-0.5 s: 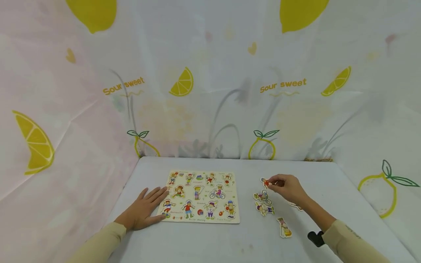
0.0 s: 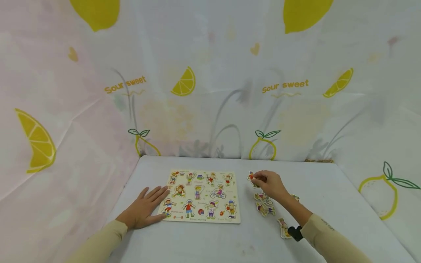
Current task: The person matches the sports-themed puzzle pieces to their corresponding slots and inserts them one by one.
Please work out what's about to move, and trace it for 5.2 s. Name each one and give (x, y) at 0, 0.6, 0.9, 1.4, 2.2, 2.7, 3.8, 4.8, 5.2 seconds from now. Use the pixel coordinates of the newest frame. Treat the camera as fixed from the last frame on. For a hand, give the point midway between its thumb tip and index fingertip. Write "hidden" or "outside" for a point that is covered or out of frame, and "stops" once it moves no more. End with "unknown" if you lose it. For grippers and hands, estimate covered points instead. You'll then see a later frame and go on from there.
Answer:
red-shirted skater puzzle piece: (253, 180) (230, 184) (219, 190) (201, 203) (189, 209) stops
right hand: (249, 182) (225, 187) (214, 191) (194, 204) (182, 210) (183, 212) (191, 201) (223, 200) (231, 200)

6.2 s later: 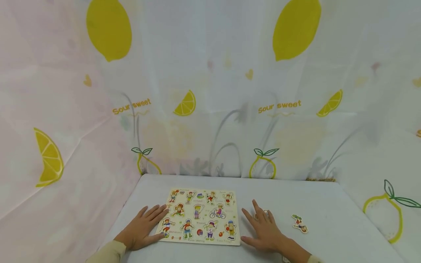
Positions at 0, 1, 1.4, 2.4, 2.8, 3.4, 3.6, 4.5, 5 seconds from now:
white-and-purple athlete puzzle piece: (266, 227) (266, 227) (264, 228) (258, 217) (250, 194) (244, 197) (241, 198) (206, 205) (221, 215)
right hand: (238, 225) (265, 231) (261, 231) (256, 219) (248, 199) (241, 199) (237, 200) (203, 208) (216, 217)

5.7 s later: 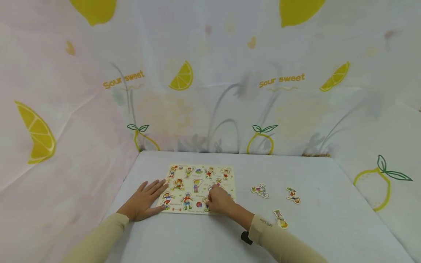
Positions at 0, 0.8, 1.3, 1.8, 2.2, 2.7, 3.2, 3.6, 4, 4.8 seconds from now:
right hand: (205, 205) (205, 208) (208, 213) (216, 206) (229, 200) (235, 200) (245, 205) (258, 209) (267, 211) (275, 221)

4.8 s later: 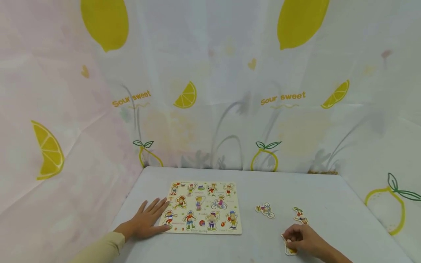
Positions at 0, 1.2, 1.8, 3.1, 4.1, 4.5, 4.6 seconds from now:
yellow-haired athlete puzzle piece: (289, 245) (255, 199) (248, 203) (200, 203) stops
right hand: (282, 242) (251, 196) (244, 203) (197, 203) stops

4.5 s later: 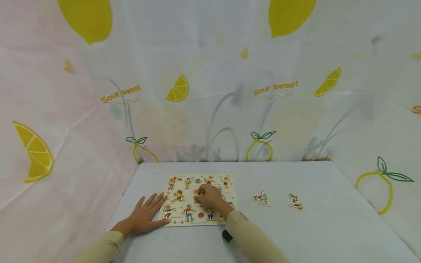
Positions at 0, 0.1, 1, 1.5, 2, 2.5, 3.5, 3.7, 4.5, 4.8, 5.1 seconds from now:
right hand: (192, 198) (192, 197) (192, 196) (193, 196) (195, 187) (213, 192) (244, 195) (250, 194) (263, 202) (260, 202) (257, 201)

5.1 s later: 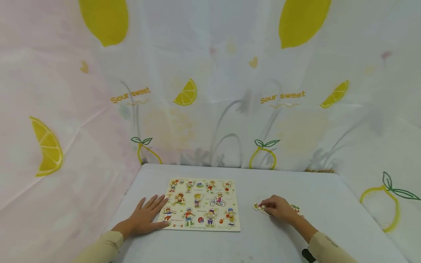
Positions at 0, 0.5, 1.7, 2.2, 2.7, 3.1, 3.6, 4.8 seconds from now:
cyclist puzzle piece: (263, 208) (260, 208) (232, 194) (218, 200) stops
right hand: (259, 208) (257, 208) (230, 195) (214, 201) (214, 201) (214, 202) (214, 203) (276, 207)

